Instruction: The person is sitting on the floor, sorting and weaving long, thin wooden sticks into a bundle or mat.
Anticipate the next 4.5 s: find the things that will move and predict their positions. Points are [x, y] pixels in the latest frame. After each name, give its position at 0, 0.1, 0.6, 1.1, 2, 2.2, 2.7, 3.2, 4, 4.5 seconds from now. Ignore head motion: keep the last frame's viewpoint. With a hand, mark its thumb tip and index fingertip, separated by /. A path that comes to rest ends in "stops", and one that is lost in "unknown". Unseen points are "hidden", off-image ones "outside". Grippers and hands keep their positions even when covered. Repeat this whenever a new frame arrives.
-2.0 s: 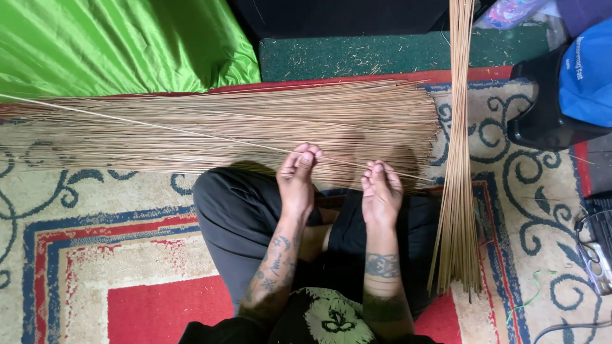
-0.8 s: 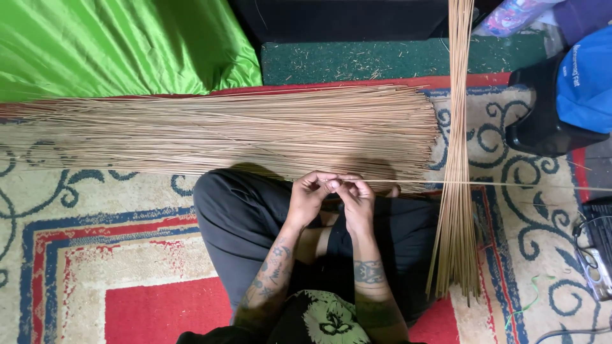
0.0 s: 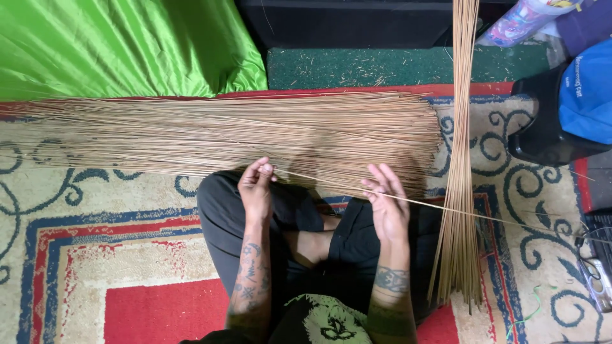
long thin wooden stick: [421, 203] [415, 204] [390, 186] [368, 170] [372, 178] [381, 180] [388, 192] [392, 182] [446, 187] [197, 86]
left hand: [269, 166]/[266, 158] [284, 169]/[282, 161] [236, 164]/[235, 160] [274, 151]/[272, 144] [315, 168]/[315, 159] [309, 167]/[309, 158] [338, 174]/[338, 165] [297, 164]/[296, 156] [349, 191]/[351, 180] [341, 188]/[338, 160]
right hand: [378, 190]/[382, 165] [349, 201]/[351, 178] [418, 186]/[416, 179] [439, 185]/[440, 176] [418, 187]/[413, 180] [433, 189]/[430, 181] [387, 181]/[387, 173] [416, 187]/[419, 176] [413, 183]/[417, 171] [350, 187]/[349, 184]

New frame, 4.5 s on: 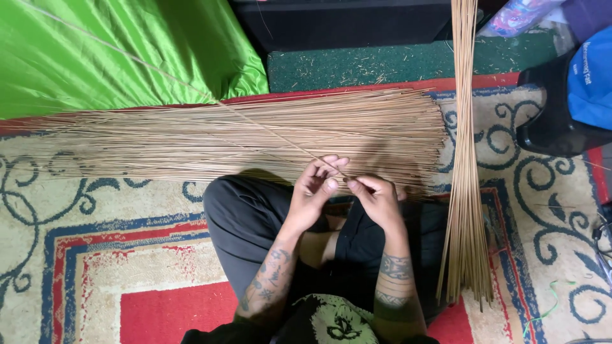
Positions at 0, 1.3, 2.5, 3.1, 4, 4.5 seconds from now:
long thin wooden stick: [196, 89] [474, 159] [434, 94] [484, 147] [502, 157] [467, 140]
left hand: [341, 184]/[338, 156] [248, 170]/[251, 159] [367, 170]/[373, 165] [386, 264]/[396, 259] [312, 168]/[305, 146] [405, 236]/[409, 213]
right hand: [352, 183]/[351, 180] [496, 172]/[494, 165] [451, 168]/[480, 154] [504, 124]/[501, 111] [582, 152]/[578, 149] [559, 127]/[562, 115]

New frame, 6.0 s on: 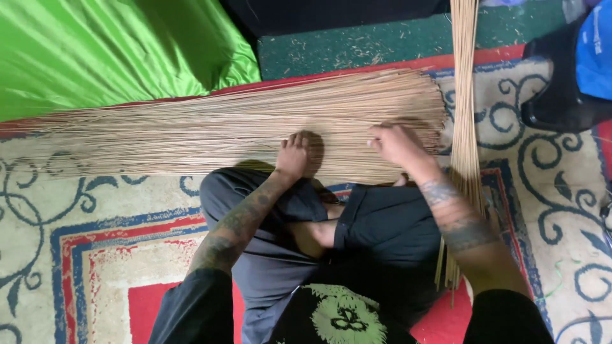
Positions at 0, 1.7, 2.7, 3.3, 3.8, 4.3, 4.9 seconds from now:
long thin wooden stick: hidden outside [435, 89] [469, 125] [416, 131] [447, 114] [443, 97]
left hand: [306, 153]/[307, 139] [281, 143]/[280, 141] [262, 161]/[264, 157] [304, 137]/[304, 134] [249, 133]/[248, 130] [267, 136]/[266, 130] [269, 137]/[274, 143]
right hand: [376, 143]/[369, 133] outside [411, 99]/[407, 90] [348, 131]/[341, 127] [377, 130]/[375, 124] [409, 118]/[403, 111] [414, 104]/[413, 96]

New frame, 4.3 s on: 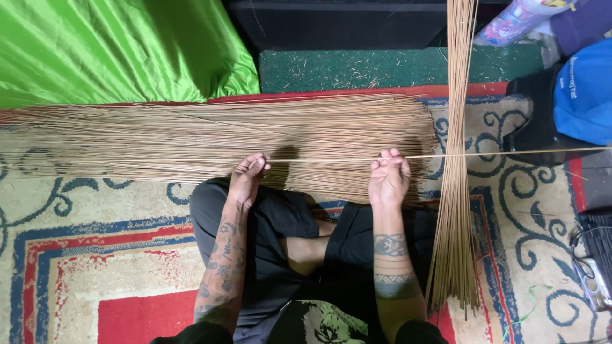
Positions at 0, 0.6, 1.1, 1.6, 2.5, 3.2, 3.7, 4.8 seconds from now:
long thin wooden stick: [440, 156] [437, 141] [435, 152] [402, 195] [409, 196] [418, 217] [437, 201] [432, 185]
left hand: [263, 161]/[262, 155] [265, 163]/[270, 168] [253, 163]/[253, 158] [328, 183]/[331, 181] [306, 183]/[310, 170] [319, 204]/[320, 191] [298, 177]/[296, 164] [284, 160]/[298, 153]
right hand: [404, 156]/[399, 149] [410, 144]/[409, 137] [388, 156]/[386, 148] [352, 187]/[351, 184] [385, 190]/[382, 179] [372, 208]/[369, 201] [381, 188]/[377, 180] [373, 172]/[372, 169]

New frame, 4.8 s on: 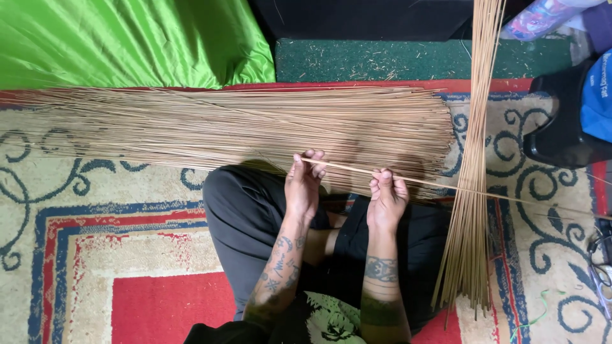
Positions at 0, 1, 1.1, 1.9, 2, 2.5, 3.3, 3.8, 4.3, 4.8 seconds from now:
long thin wooden stick: [449, 187] [404, 181] [399, 184] [388, 179] [388, 179] [388, 174] [333, 170] [289, 164] [268, 158] [258, 163]
left hand: [296, 156]/[310, 149] [303, 163]/[305, 156] [308, 166]/[310, 158] [340, 174]/[332, 162] [335, 172]/[328, 162] [329, 168]/[327, 162] [310, 162]/[311, 155] [313, 162]/[315, 157] [319, 160]/[324, 156] [321, 165]/[325, 160]
right hand: [386, 172]/[386, 169] [374, 172]/[370, 167] [364, 172]/[362, 169] [365, 175]/[363, 168] [369, 175]/[366, 168] [379, 172]/[373, 164] [406, 174]/[406, 165] [375, 174]/[375, 170] [380, 171]/[377, 167] [393, 174]/[388, 172]

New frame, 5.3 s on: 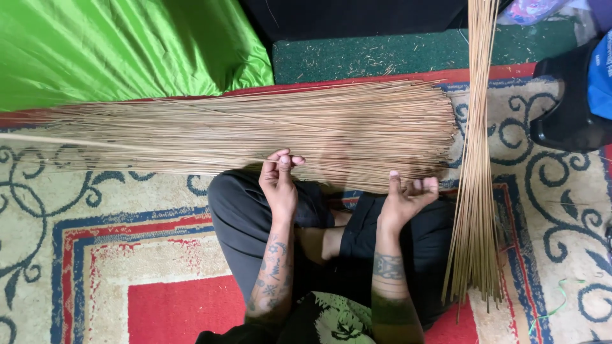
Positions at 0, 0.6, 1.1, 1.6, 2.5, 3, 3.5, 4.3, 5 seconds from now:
long thin wooden stick: [143, 149] [500, 132] [439, 167] [454, 149] [428, 149] [390, 139] [267, 150] [140, 145] [129, 143]
left hand: [287, 158]/[289, 150] [365, 184]/[372, 175] [299, 175]/[292, 170] [298, 175]/[295, 173] [195, 143]/[200, 141] [194, 141]/[198, 138] [223, 147]/[225, 142] [244, 148]/[246, 143] [239, 147]/[239, 142]
right hand: [390, 172]/[421, 173] [398, 171]/[402, 154] [436, 164]/[439, 155] [420, 153]/[417, 146] [576, 145]/[590, 134] [473, 137]/[474, 134] [380, 143]/[381, 146] [377, 162]/[378, 158] [373, 159]/[374, 157]

